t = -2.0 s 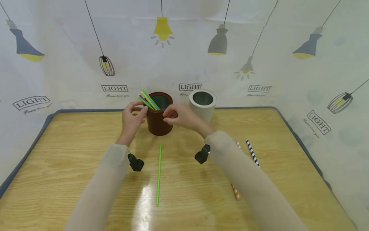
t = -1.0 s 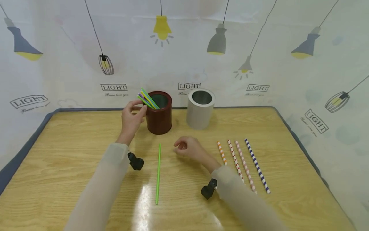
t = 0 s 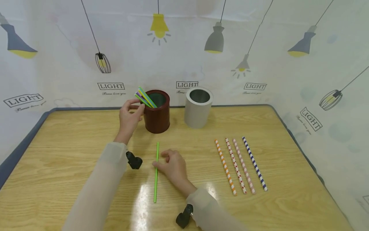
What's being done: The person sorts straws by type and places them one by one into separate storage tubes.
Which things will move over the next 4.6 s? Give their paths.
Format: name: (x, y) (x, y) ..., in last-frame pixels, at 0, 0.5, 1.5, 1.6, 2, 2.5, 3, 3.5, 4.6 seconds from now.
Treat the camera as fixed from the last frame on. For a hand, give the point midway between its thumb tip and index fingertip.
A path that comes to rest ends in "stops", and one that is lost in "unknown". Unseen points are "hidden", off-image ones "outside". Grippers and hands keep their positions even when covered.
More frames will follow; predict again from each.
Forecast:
green plastic straw: (156, 172) (156, 172) (164, 168) (162, 161) (161, 160) (170, 157) (174, 141) (174, 122) (152, 73)
right hand: (159, 157) (158, 159) (163, 160) (163, 160) (164, 160) (170, 154) (175, 140) (175, 121) (154, 75)

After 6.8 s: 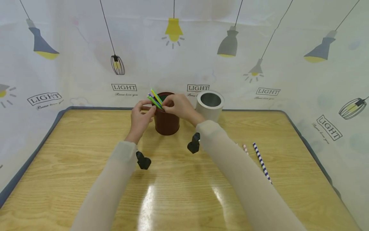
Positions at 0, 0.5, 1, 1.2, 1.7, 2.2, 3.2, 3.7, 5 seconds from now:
orange and white striped straw: (236, 173) (236, 173) (236, 173) (236, 173) (236, 173) (236, 173) (236, 173) (236, 172) (241, 159)
left hand: (156, 105) (156, 104) (156, 108) (157, 111) (167, 122) (186, 120) (203, 101) stops
right hand: (165, 108) (166, 106) (181, 109) (189, 115) (209, 129) (229, 143) (236, 166) (233, 165) (238, 152)

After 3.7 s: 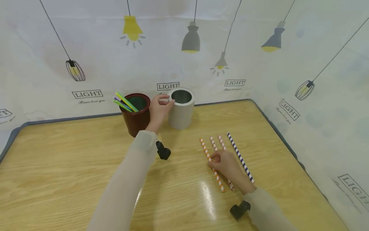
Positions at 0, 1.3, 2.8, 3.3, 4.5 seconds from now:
orange and white striped straw: (212, 164) (215, 151) (201, 81) (199, 68) (191, 84)
right hand: (209, 158) (212, 145) (200, 82) (199, 69) (190, 89)

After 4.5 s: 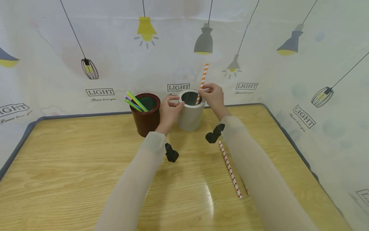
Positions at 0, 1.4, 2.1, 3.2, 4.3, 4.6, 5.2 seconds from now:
orange and white striped straw: (202, 86) (196, 95) stops
right hand: (200, 91) (207, 96) (216, 117) (226, 152) (222, 156) stops

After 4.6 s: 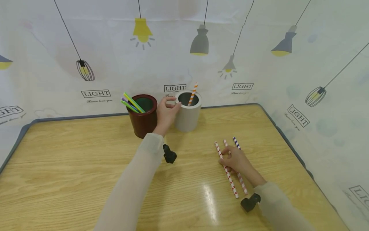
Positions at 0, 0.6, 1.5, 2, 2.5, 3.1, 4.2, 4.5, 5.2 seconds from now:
white straw with red hearts: (226, 169) (227, 167) (226, 146) (219, 123) (210, 100) (200, 75) (202, 85) (200, 89) (195, 92)
right hand: (219, 155) (220, 154) (220, 133) (214, 111) (207, 91) (201, 67) (202, 84) (200, 88) (198, 90)

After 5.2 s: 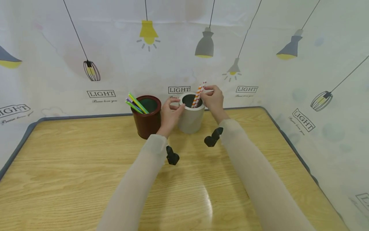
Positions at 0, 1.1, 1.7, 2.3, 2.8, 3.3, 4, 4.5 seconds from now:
right hand: (202, 92) (206, 98) (216, 111) (224, 131) (230, 141) (231, 148) (231, 155) (230, 156)

